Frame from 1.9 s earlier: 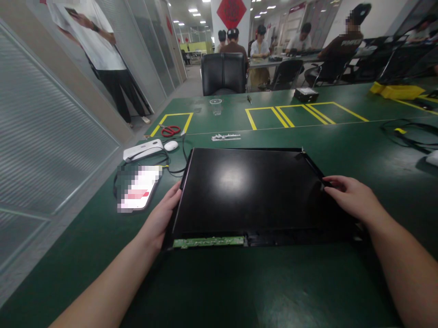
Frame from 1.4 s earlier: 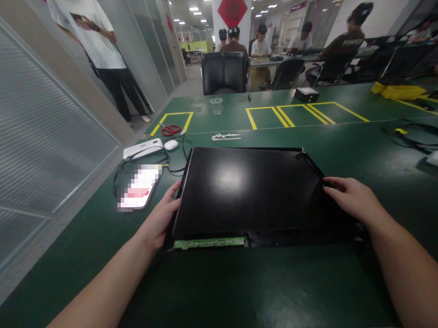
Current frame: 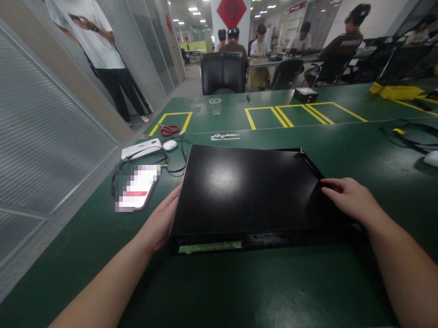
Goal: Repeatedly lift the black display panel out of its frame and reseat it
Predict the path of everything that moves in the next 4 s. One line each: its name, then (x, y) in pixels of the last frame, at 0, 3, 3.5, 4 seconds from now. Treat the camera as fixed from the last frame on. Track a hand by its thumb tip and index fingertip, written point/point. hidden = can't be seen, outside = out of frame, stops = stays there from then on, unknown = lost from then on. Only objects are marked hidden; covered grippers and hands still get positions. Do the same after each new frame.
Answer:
black display panel: (250, 187) (382, 163) (374, 158) (368, 155)
left hand: (195, 193)/(191, 183) (196, 206)/(198, 191) stops
right hand: (322, 187)/(319, 184) outside unknown

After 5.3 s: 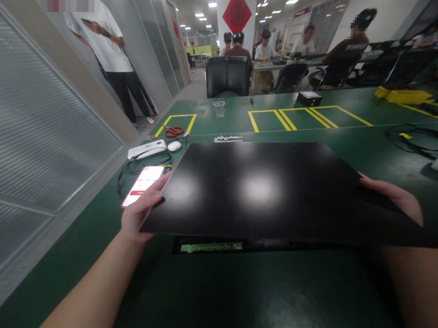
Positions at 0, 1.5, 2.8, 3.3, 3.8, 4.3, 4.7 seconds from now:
black display panel: (264, 187) (249, 184) (259, 184) stops
left hand: (163, 190)/(179, 172) (181, 204)/(173, 178) (194, 205)/(192, 177) (195, 207)/(194, 179) stops
right hand: (358, 186)/(359, 179) (338, 184)/(338, 176) (336, 184)/(340, 176) (335, 184)/(339, 177) (336, 184)/(340, 176) (335, 186)/(332, 178) (334, 189)/(332, 177)

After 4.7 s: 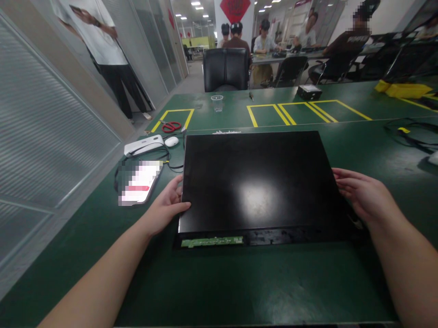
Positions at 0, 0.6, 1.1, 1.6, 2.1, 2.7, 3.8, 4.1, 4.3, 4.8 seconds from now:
right hand: (333, 183)/(331, 171) (332, 181)/(333, 172) (326, 185)/(330, 171) (327, 182)/(329, 172) (325, 181)/(331, 170) (317, 187)/(326, 169) (318, 186)/(328, 169) (318, 186)/(331, 167) (324, 182)/(336, 168) (328, 182)/(336, 171)

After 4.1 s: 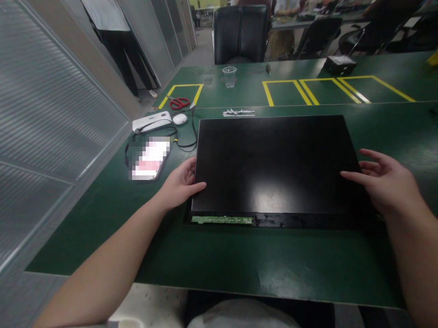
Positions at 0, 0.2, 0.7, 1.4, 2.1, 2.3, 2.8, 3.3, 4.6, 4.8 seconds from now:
black display panel: (276, 163) (276, 163) (274, 166) (271, 170) (272, 171) (272, 171) (272, 171) (272, 171) (267, 173) (267, 172)
right hand: (337, 173)/(355, 154) (345, 169)/(361, 155) (350, 169)/(361, 158) (346, 169)/(354, 161) (342, 171)/(353, 164) (342, 174)/(352, 165) (340, 175)/(351, 166) (340, 174)/(351, 166) (336, 174)/(340, 173) (337, 174)/(340, 172)

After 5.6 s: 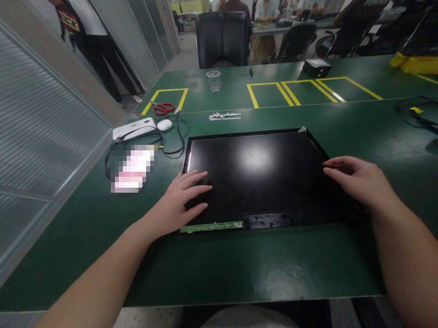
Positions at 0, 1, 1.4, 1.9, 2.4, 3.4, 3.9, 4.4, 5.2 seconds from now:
black display panel: (256, 175) (256, 174) (257, 173) (256, 169) (257, 170) (256, 170) (256, 170) (256, 171) (251, 168)
left hand: (205, 203)/(212, 190) (199, 195)/(203, 176) (190, 185)/(187, 174) (188, 177)/(188, 162) (192, 183)/(189, 163) (194, 182)/(190, 163) (194, 182)/(191, 163) (195, 183)/(191, 162) (190, 179)/(186, 160)
right hand: (322, 169)/(323, 166) (305, 199)/(292, 175) (317, 174)/(321, 158) (317, 174)/(319, 163) (316, 175)/(316, 165) (313, 174)/(314, 162) (317, 172)/(321, 160) unknown

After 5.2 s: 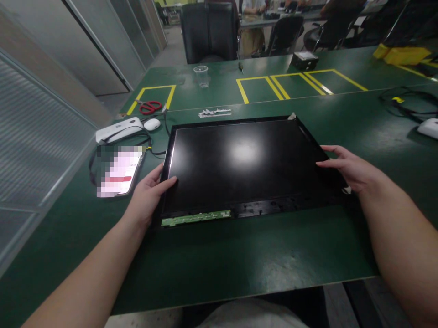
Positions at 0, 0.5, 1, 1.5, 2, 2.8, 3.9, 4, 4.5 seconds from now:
black display panel: (243, 164) (243, 163) (244, 164) (244, 163) (246, 162) (247, 161) (242, 176) (241, 178) (243, 180)
black display frame with green circuit board: (253, 210) (253, 209) (253, 209) (254, 208) (257, 208) (257, 208) (255, 223) (253, 226) (254, 229)
left hand: (181, 179)/(176, 159) (181, 178)/(176, 158) (179, 178)/(175, 159) (179, 178)/(174, 160) (183, 180)/(178, 166) (183, 180)/(177, 165) (175, 180)/(170, 186) (171, 181)/(167, 190) (174, 181)/(175, 175)
right hand: (315, 163)/(316, 149) (313, 165)/(316, 148) (312, 167)/(315, 148) (312, 165)/(314, 147) (312, 165)/(311, 152) (312, 165)/(309, 153) (313, 165)/(317, 164) (314, 164)/(319, 166) (302, 153)/(302, 139)

